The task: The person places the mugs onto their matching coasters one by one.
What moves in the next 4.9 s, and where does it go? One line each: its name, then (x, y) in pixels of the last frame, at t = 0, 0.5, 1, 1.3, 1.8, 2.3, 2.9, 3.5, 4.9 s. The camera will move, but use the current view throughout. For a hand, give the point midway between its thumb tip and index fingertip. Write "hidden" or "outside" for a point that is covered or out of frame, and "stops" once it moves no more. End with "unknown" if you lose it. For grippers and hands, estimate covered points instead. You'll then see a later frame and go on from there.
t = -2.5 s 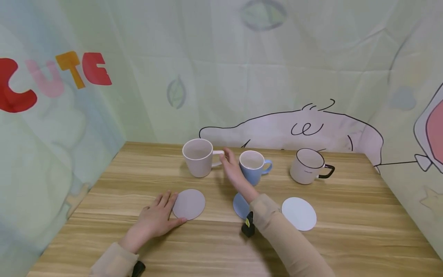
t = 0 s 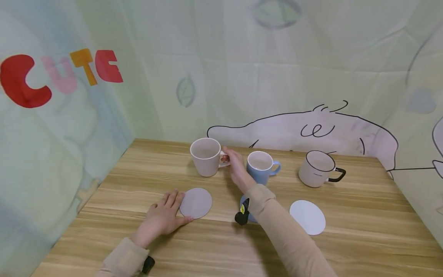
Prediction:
large pale pinkish-gray mug: (206, 158) (205, 158) (205, 159) (204, 159) (202, 160) (199, 163) (198, 168) (196, 173) (192, 189)
right hand: (216, 150) (215, 151) (214, 153) (214, 153) (213, 154) (212, 156) (211, 160) (210, 165) (207, 179)

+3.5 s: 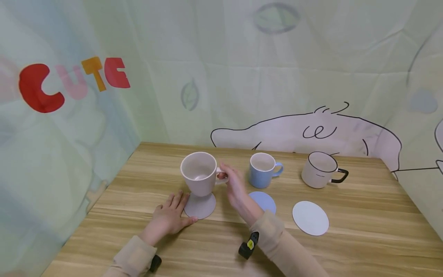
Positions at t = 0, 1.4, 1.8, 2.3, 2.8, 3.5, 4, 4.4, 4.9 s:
large pale pinkish-gray mug: (200, 174) (196, 189) stops
right hand: (213, 166) (210, 180) (210, 181) (210, 182) (208, 183) (208, 182) (211, 184) (221, 182) (233, 178)

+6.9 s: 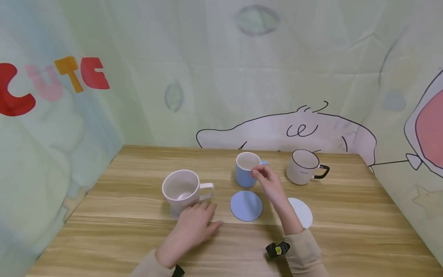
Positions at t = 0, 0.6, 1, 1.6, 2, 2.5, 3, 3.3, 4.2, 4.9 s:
left hand: (210, 214) (220, 206) (225, 205) (229, 203) stops
right hand: (244, 170) (249, 169) (255, 166) (260, 165) (260, 166) (260, 165) (257, 161) (257, 160) (253, 157) (250, 160)

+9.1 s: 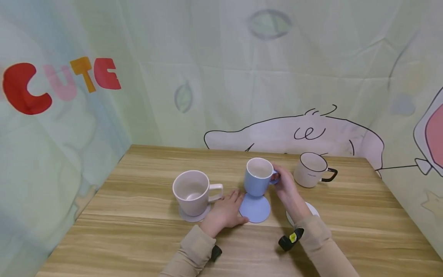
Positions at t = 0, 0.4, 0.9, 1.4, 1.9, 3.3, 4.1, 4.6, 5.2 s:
small blue mug: (258, 177) (259, 180) (260, 185) (259, 190) (259, 195) (257, 198) stops
right hand: (265, 168) (267, 172) (267, 176) (266, 178) (265, 182) (264, 185) (262, 185) (263, 183) (275, 179)

